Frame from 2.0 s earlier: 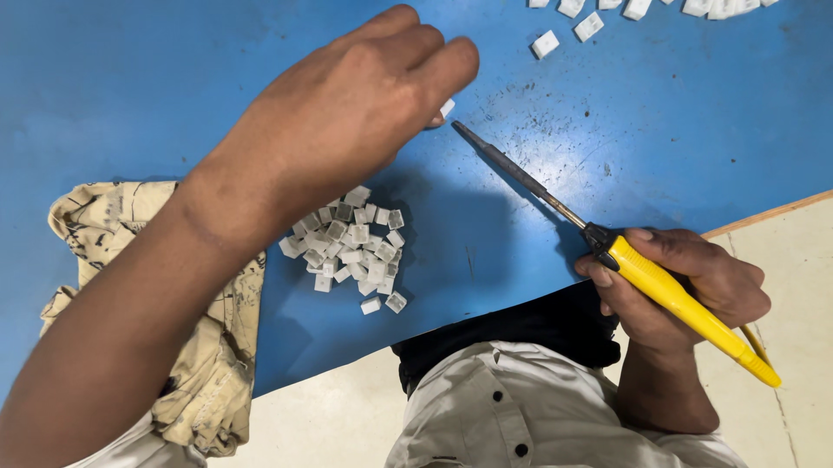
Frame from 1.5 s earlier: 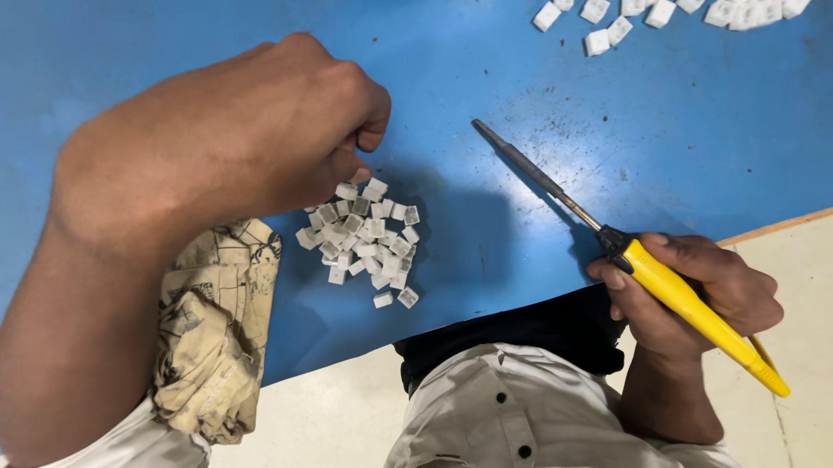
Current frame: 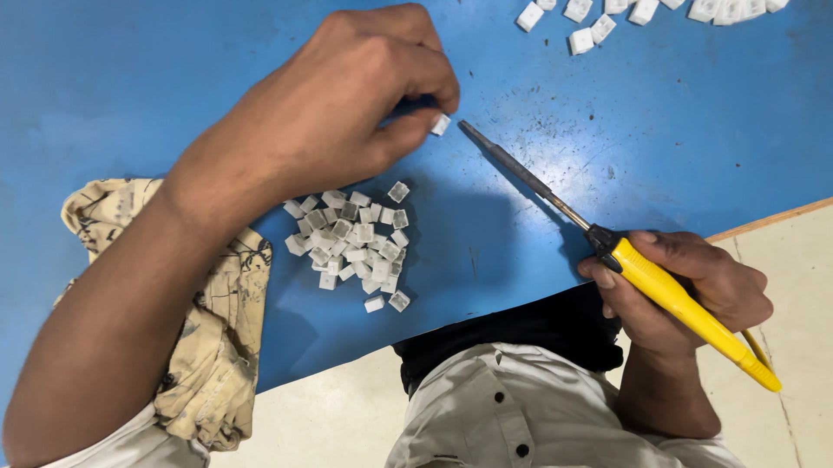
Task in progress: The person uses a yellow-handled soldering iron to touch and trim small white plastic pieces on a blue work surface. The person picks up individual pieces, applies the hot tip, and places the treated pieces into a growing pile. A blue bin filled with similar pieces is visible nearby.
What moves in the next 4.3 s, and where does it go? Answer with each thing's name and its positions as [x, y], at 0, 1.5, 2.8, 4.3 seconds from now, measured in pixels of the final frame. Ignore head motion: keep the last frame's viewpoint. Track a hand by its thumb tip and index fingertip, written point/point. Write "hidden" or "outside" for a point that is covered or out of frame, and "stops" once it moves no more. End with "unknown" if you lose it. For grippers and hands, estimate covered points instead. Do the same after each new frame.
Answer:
small white plastic piece: [441, 125] [459, 115] hidden [552, 34]
left hand: [435, 113]/[452, 99] [437, 112]/[440, 105] [429, 119]/[437, 109] [439, 138]/[426, 130]

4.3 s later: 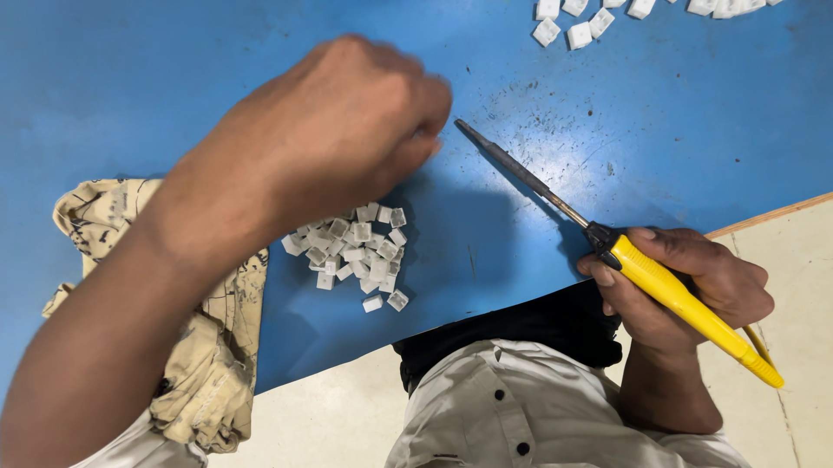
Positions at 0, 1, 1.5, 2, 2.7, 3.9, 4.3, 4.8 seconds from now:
left hand: [432, 136]/[418, 129] [435, 115]/[427, 110] [428, 105]/[428, 95] [429, 130]/[426, 104] [431, 110]/[433, 103] [399, 218]/[384, 197] [427, 164]/[417, 138] [401, 176]/[406, 159]

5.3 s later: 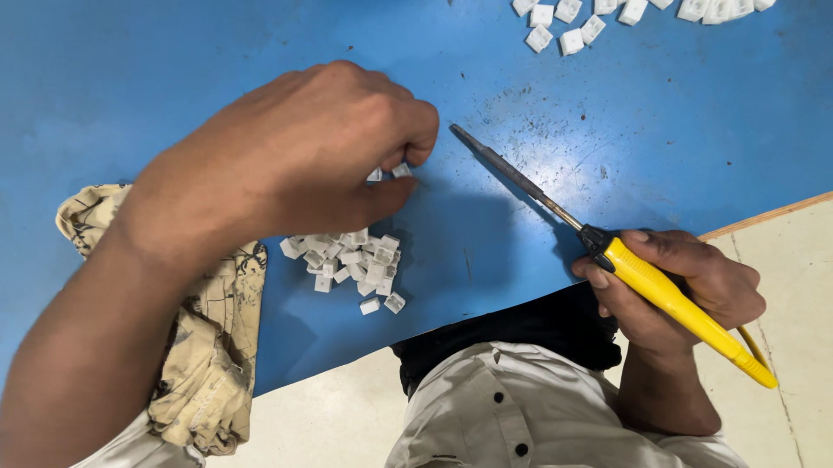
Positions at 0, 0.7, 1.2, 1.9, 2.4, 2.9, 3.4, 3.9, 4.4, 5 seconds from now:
yellow-handled soldering iron: [620, 257] [621, 257] [624, 257] [624, 257] [620, 259] [621, 255] [620, 266] [625, 276] [623, 279] [616, 269]
small white plastic piece: [401, 169] [435, 116] [449, 123] [448, 107] [439, 117] [443, 125] [449, 133] [446, 93] [397, 91] [376, 83]
left hand: [402, 185]/[404, 159] [431, 124]/[424, 108] [437, 123]/[433, 116] [432, 117]/[429, 97] [433, 145]/[425, 111] [427, 126]/[429, 115] [423, 125]/[447, 111] [424, 133]/[418, 111] [381, 129]/[369, 108] [365, 121]/[357, 103]
right hand: [592, 259]/[640, 240] [592, 258]/[640, 239] [597, 260]/[645, 241] [594, 256]/[642, 239] [588, 254]/[638, 238] [589, 253]/[639, 237] [585, 264]/[633, 253] [599, 283]/[638, 259] [597, 292]/[634, 261] [594, 282]/[628, 254]

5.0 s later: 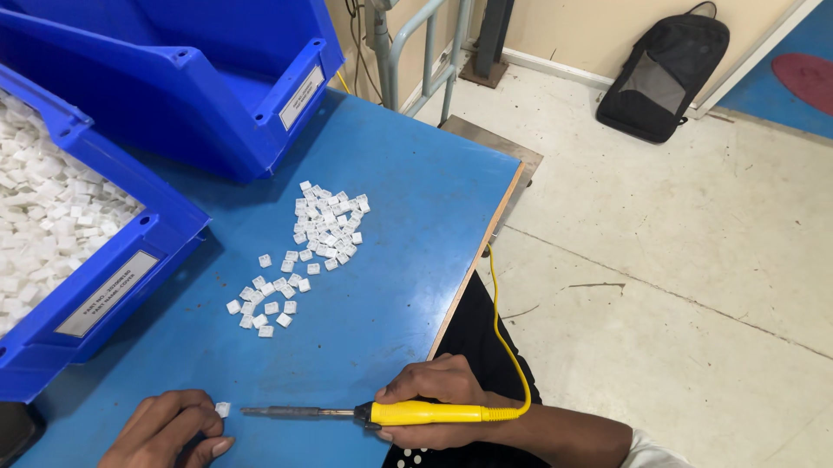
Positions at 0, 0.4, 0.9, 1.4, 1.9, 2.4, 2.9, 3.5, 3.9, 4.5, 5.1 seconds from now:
yellow-handled soldering iron: [388, 413] [389, 414] [388, 416] [392, 405] [389, 394] [385, 394] [387, 392] [384, 390] [383, 385] [391, 379] [391, 381]
small white plastic piece: [223, 409] [222, 409] [223, 412] [216, 398] [212, 394] hidden hidden hidden hidden hidden hidden
small white plastic piece: outside outside outside outside [205, 460] [209, 437] [213, 414] [223, 406] [228, 400] [233, 395] [226, 391]
left hand: [228, 439]/[214, 433] [227, 434]/[213, 429] [229, 437]/[215, 431] [213, 439]/[205, 430] [219, 424]/[210, 423] outside/[194, 449] [224, 426]/[212, 403] [223, 407]/[219, 404] [228, 401]/[228, 397] [228, 400]/[227, 396] [214, 403]/[223, 382]
right hand: [384, 432]/[384, 400] [383, 434]/[384, 401] [382, 434]/[382, 401] [381, 423]/[381, 396] [378, 399]/[383, 376] [371, 400]/[378, 376] [373, 396]/[383, 372] [369, 395]/[378, 370] [370, 394]/[378, 367] [380, 390]/[390, 364] [379, 390]/[390, 367]

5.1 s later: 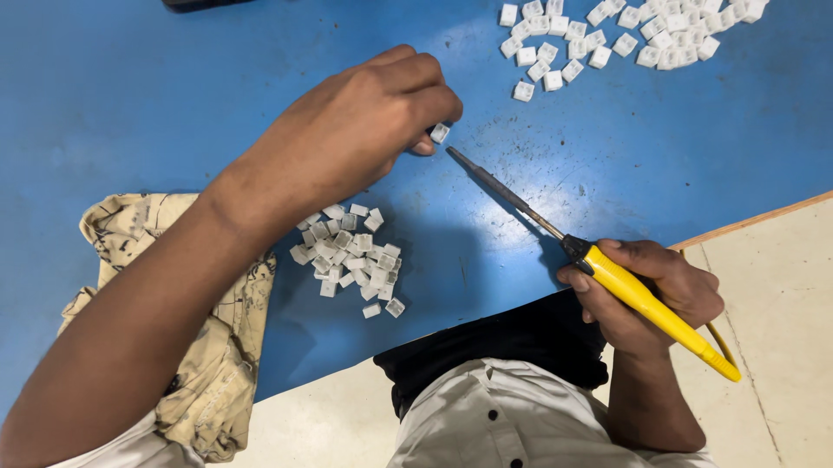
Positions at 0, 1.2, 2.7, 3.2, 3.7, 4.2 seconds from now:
small white plastic piece: [440, 133] [442, 145] [507, 77] stops
small white plastic piece: hidden hidden [407, 159] [405, 162] [416, 144] [408, 160]
left hand: [418, 135]/[443, 119] [424, 148]/[434, 138] [416, 166]/[415, 157] [387, 166]/[400, 156] [422, 147]/[433, 126] [388, 167]/[408, 154]

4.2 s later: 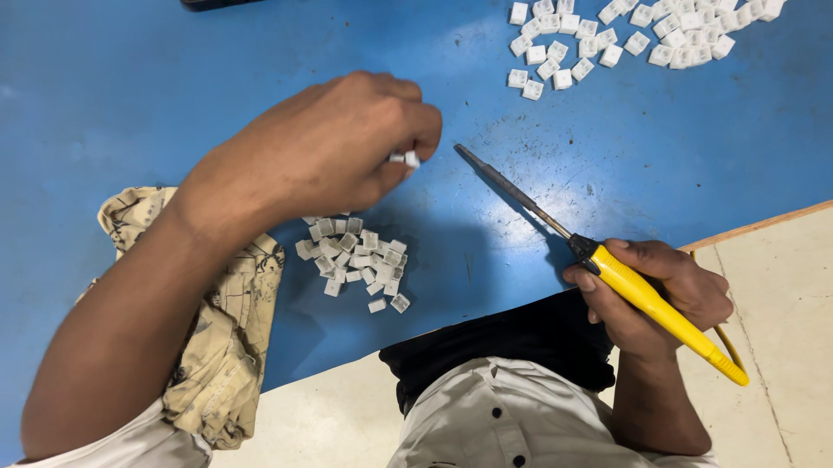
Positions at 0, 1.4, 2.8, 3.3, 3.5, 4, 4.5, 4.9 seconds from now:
yellow-handled soldering iron: [605, 263] [602, 259] [602, 262] [601, 258] [601, 261] [612, 266] outside outside
small white plastic piece: [413, 159] [446, 142] [439, 141] [449, 136] [453, 140] hidden hidden hidden
bunch of white plastic pieces: [561, 39] [561, 39] [561, 39] [561, 39] [561, 39] [561, 39] [623, 24] [676, 32]
left hand: [392, 165]/[413, 153] [421, 146]/[435, 136] [424, 141]/[424, 133] [432, 139]/[439, 129] [435, 135]/[444, 125] [444, 165]/[487, 76] [610, 87]/outside [688, 77]/outside
right hand: [581, 258]/[616, 249] [576, 256]/[612, 245] [575, 260]/[612, 250] [577, 256]/[612, 248] [576, 257]/[611, 250] [585, 265]/[624, 248] [829, 331]/outside outside

